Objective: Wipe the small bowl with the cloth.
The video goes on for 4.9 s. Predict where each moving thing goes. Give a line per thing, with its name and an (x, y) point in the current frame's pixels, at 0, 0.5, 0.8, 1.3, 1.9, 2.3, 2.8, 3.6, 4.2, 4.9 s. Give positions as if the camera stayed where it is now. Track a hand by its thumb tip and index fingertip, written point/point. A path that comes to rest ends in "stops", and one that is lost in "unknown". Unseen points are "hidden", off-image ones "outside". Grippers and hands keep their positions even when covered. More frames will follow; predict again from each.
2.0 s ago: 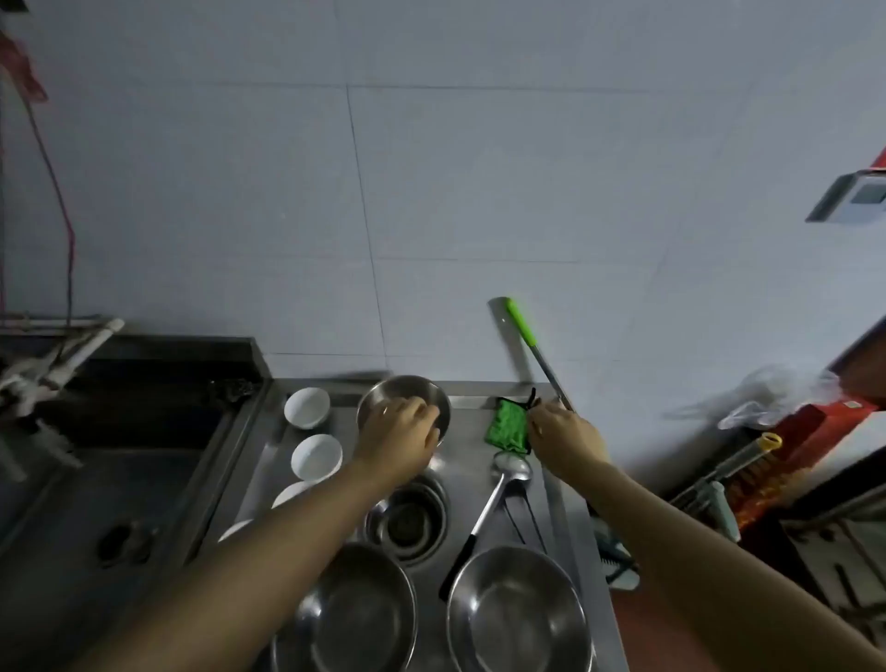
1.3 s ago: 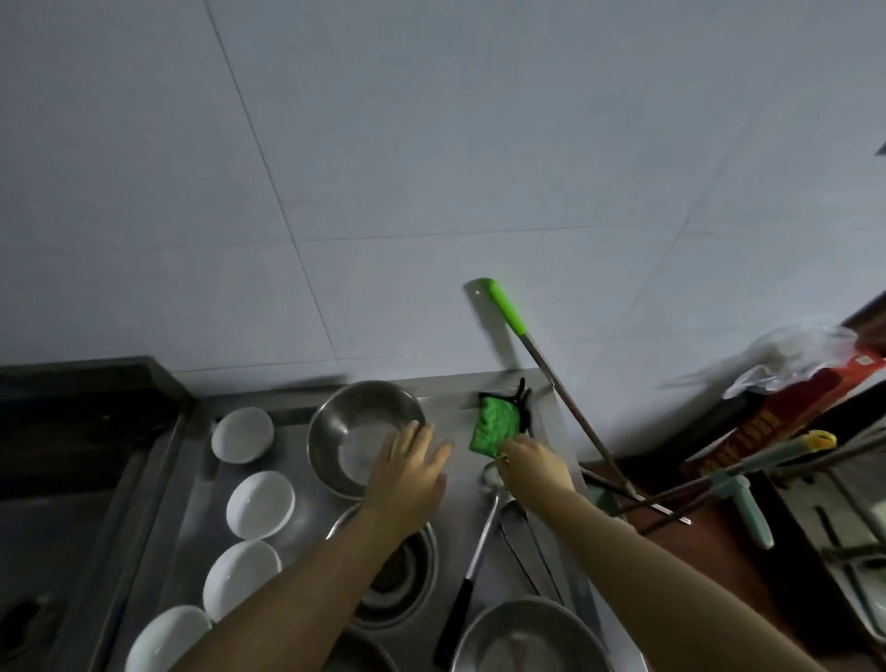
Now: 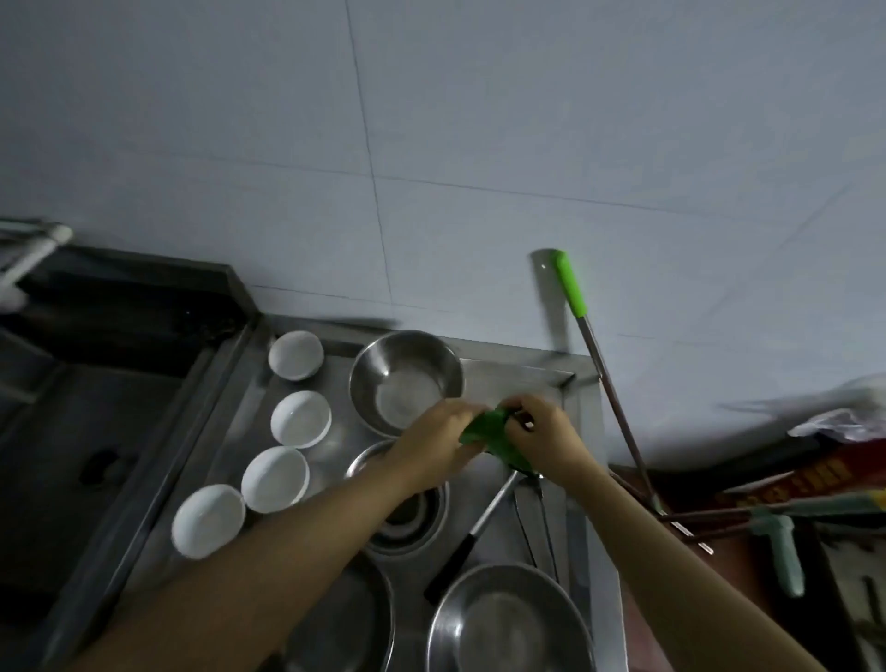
green cloth with black trim: (496, 432) (335, 522) (220, 554) (139, 628) (143, 655) (130, 638) (75, 641) (108, 634) (61, 657) (93, 636)
small white bowl: hidden hidden (183, 624) (183, 624) (183, 624) (171, 636) (121, 584) (130, 575) (127, 598) (122, 588)
left hand: (487, 437)/(490, 414) (316, 506)/(334, 487) (153, 542)/(170, 530) (96, 631)/(101, 632) (146, 631)/(153, 619) (135, 636)/(139, 617) (60, 616)/(88, 575) (83, 598)/(110, 545) (84, 573)/(126, 553) (71, 597)/(99, 554)
right hand: (508, 423)/(498, 415) (326, 517)/(327, 493) (223, 549)/(225, 547) (146, 636)/(144, 633) outside/(151, 653) outside/(139, 636) outside/(72, 617) outside/(92, 636) outside/(43, 648) outside/(61, 651)

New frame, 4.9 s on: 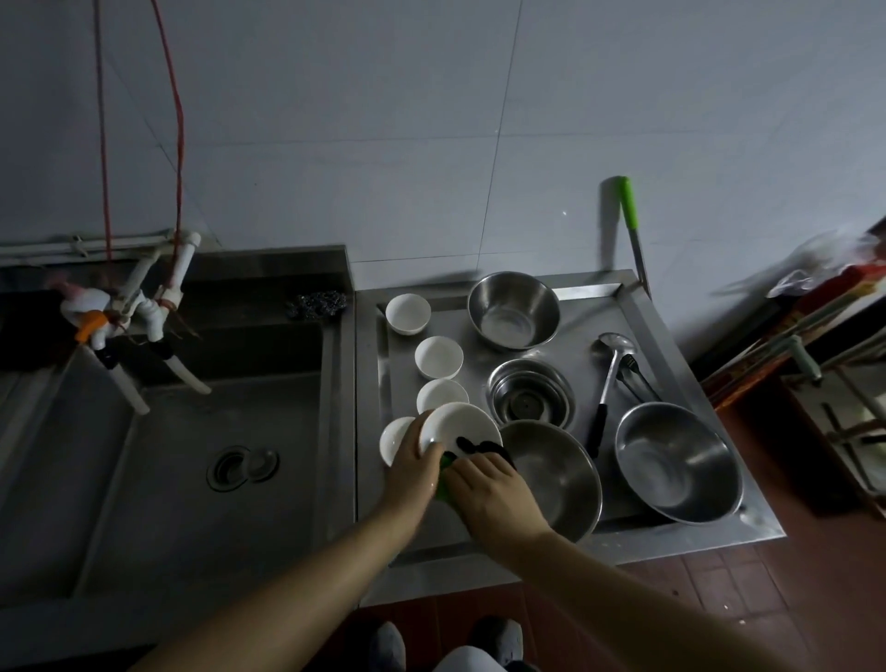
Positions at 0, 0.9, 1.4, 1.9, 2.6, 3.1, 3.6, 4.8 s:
green cloth with black trim: (454, 471) (467, 482) (466, 490) (464, 516) (496, 435) (458, 419) (508, 437) (466, 433)
small white bowl: (460, 436) (456, 463) (452, 473) (441, 501) (449, 468) (453, 470) (464, 426) (446, 440)
left hand: (440, 442)/(444, 412) (443, 447)/(457, 431) (440, 461)/(453, 438) (425, 478)/(433, 476) (445, 439)/(447, 449) (449, 419)/(462, 426) (433, 407)/(452, 407) (433, 420)/(453, 422)
right hand: (446, 498)/(442, 483) (474, 507)/(464, 495) (474, 515)/(464, 504) (473, 528)/(461, 522) (493, 422)/(478, 422) (453, 438)/(451, 402) (511, 431)/(501, 414) (461, 468)/(466, 422)

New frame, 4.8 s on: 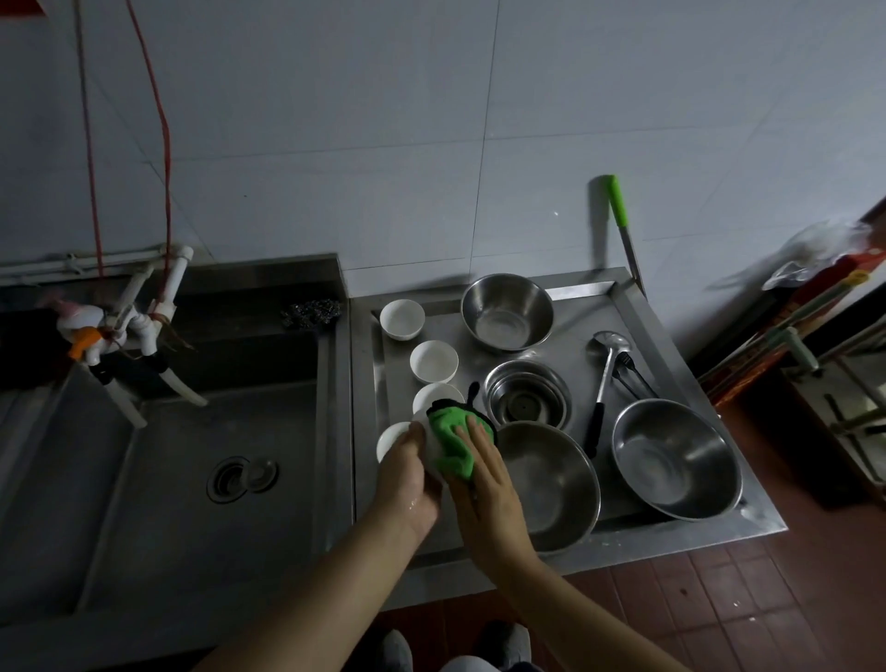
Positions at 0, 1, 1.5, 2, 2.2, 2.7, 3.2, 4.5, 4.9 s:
green cloth with black trim: (455, 436) (508, 455) (447, 490) (450, 527) (458, 533) (491, 512) (485, 516) (483, 474) (501, 421)
small white bowl: (438, 443) (461, 452) (459, 452) (437, 501) (417, 523) (428, 522) (432, 523) stops
small white bowl: (392, 442) (392, 442) (392, 442) (392, 442) (392, 442) (392, 442) (392, 442) (396, 420) (422, 394)
left hand: (423, 425)/(444, 426) (423, 424)/(440, 435) (436, 451)/(451, 444) (414, 508)/(425, 483) (398, 526)/(401, 506) (404, 530)/(403, 505) (402, 521)/(408, 520) (384, 442)/(381, 433) (399, 417)/(386, 384)
right hand: (452, 471)/(456, 425) (488, 444)/(474, 438) (441, 518)/(445, 497) (477, 535)/(462, 537) (484, 545)/(464, 529) (500, 525)/(498, 503) (502, 532)/(492, 507) (483, 493)/(488, 480) (505, 445)/(501, 437)

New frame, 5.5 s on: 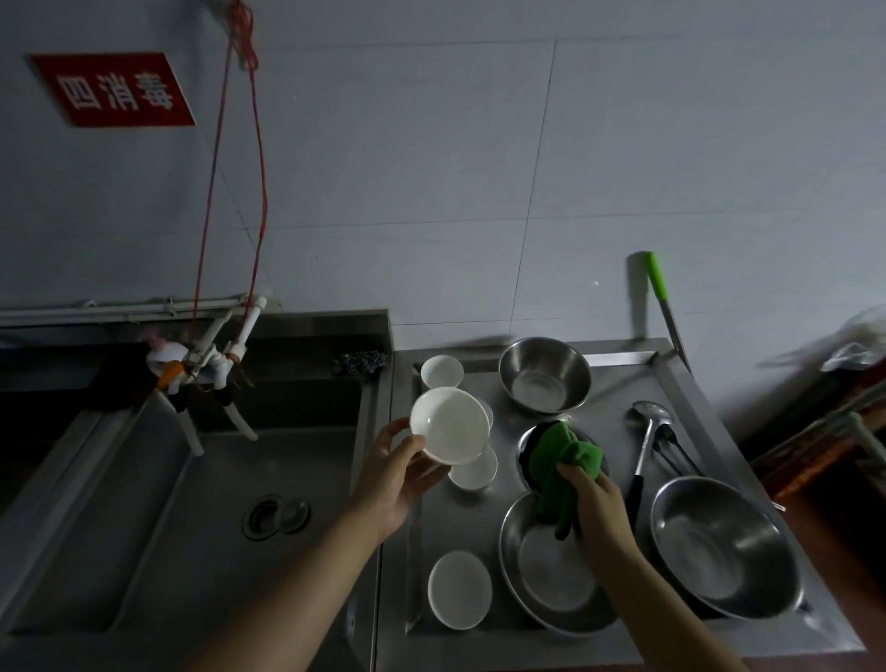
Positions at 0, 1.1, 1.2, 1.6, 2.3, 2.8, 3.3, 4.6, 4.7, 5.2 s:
green cloth with black trim: (562, 464) (463, 490) (459, 499) (459, 495) (478, 521) (472, 489) (432, 488) (465, 531) (476, 544) (486, 536)
small white bowl: (450, 425) (476, 463) (475, 465) (476, 462) (499, 485) (487, 441) (444, 438) (480, 487) (499, 496) (510, 498)
left hand: (429, 440)/(420, 422) (461, 459)/(467, 469) (455, 463)/(462, 469) (450, 455)/(465, 460) (480, 480)/(491, 487) (468, 451)/(481, 429) (426, 449)/(429, 424) (450, 489)/(462, 494) (454, 495)/(468, 497) (480, 511)/(479, 493)
right hand: (563, 467)/(554, 469) (458, 518)/(457, 484) (455, 544)/(456, 498) (445, 519)/(451, 488) (471, 546)/(479, 528) (474, 509)/(470, 485) (434, 512)/(424, 484) (480, 549)/(472, 534) (496, 578)/(484, 552) (507, 571)/(492, 546)

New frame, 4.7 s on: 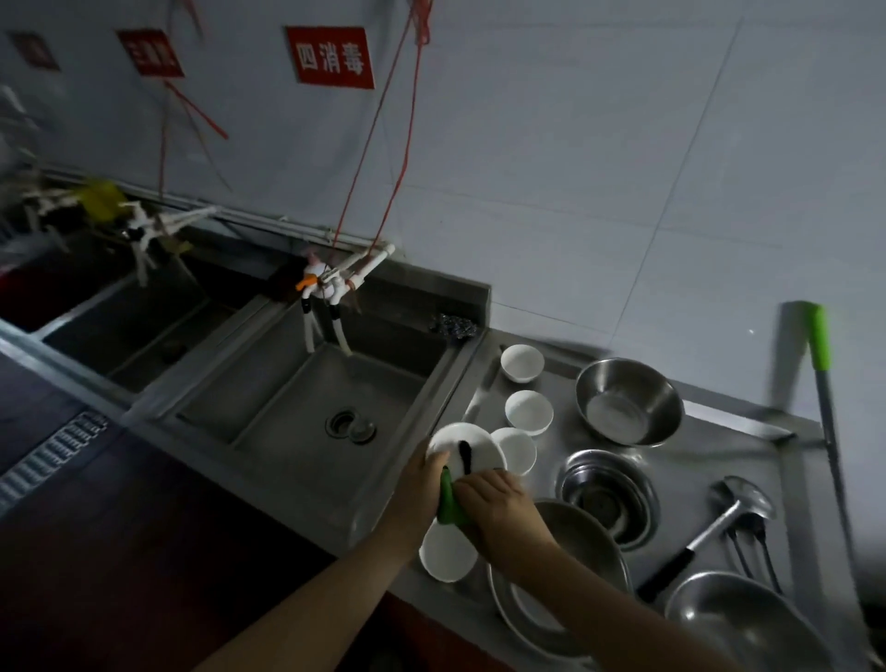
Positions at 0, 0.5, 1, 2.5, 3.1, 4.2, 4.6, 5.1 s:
green cloth with black trim: (448, 496) (463, 496) (470, 476) (536, 417) (587, 446) (560, 447) (545, 471) (557, 494)
small white bowl: (465, 454) (470, 457) (482, 441) (529, 462) (551, 432) (549, 497) (518, 485) (481, 498)
left hand: (445, 447)/(457, 455) (454, 466)/(468, 456) (469, 457)/(482, 449) (528, 409)/(544, 419) (524, 402)/(547, 406) (553, 455)/(559, 471) (507, 458)/(536, 457) (486, 495)/(486, 492)
right hand: (453, 532)/(452, 505) (468, 535)/(463, 507) (468, 497)/(474, 487) (545, 406)/(534, 391) (599, 414)/(566, 411) (561, 433)/(544, 432) (530, 492)/(541, 454) (556, 511)/(555, 475)

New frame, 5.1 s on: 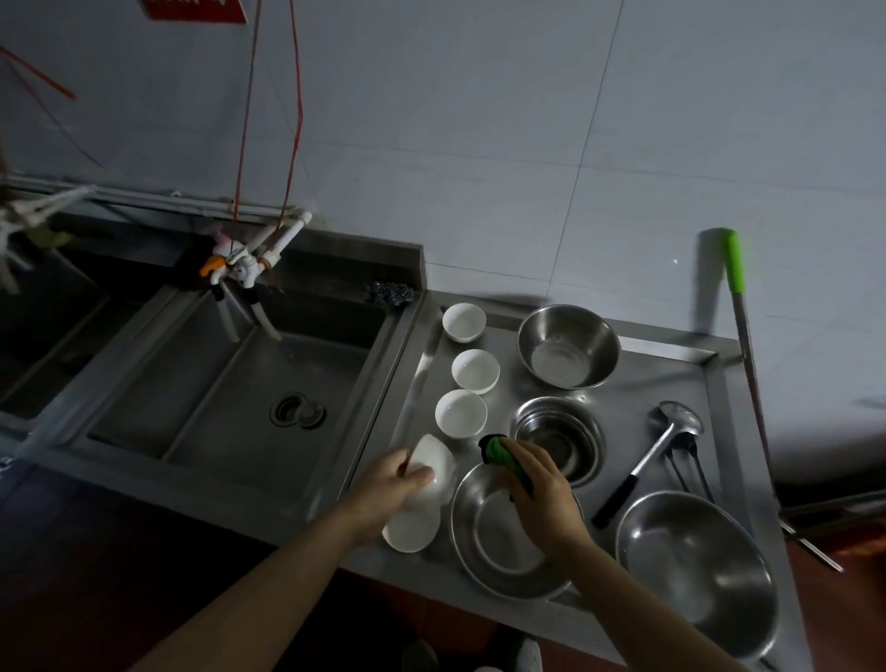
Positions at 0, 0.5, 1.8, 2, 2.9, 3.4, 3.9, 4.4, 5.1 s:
green cloth with black trim: (504, 456) (486, 493) (492, 472) (488, 455) (516, 440) (605, 504) (626, 504) (633, 517) (635, 516)
small white bowl: (431, 471) (406, 510) (416, 509) stops
small white bowl: (461, 414) (461, 414) (461, 414) (460, 409) (514, 411) (614, 460) (631, 481) (621, 499) (641, 477)
left hand: (435, 468)/(435, 465) (413, 538)/(421, 524) (432, 430)/(432, 430) (447, 414)/(439, 417) (496, 402)/(499, 405) (580, 452)/(575, 442) (608, 455)/(618, 449) (625, 453)/(632, 468) (621, 465)/(629, 452)
right hand: (505, 472)/(500, 438) (486, 507)/(484, 481) (509, 516)/(503, 463) (505, 499)/(499, 448) (512, 483)/(505, 454) (569, 547)/(571, 488) (608, 551)/(589, 515) (628, 556)/(609, 531) (616, 530)/(616, 512)

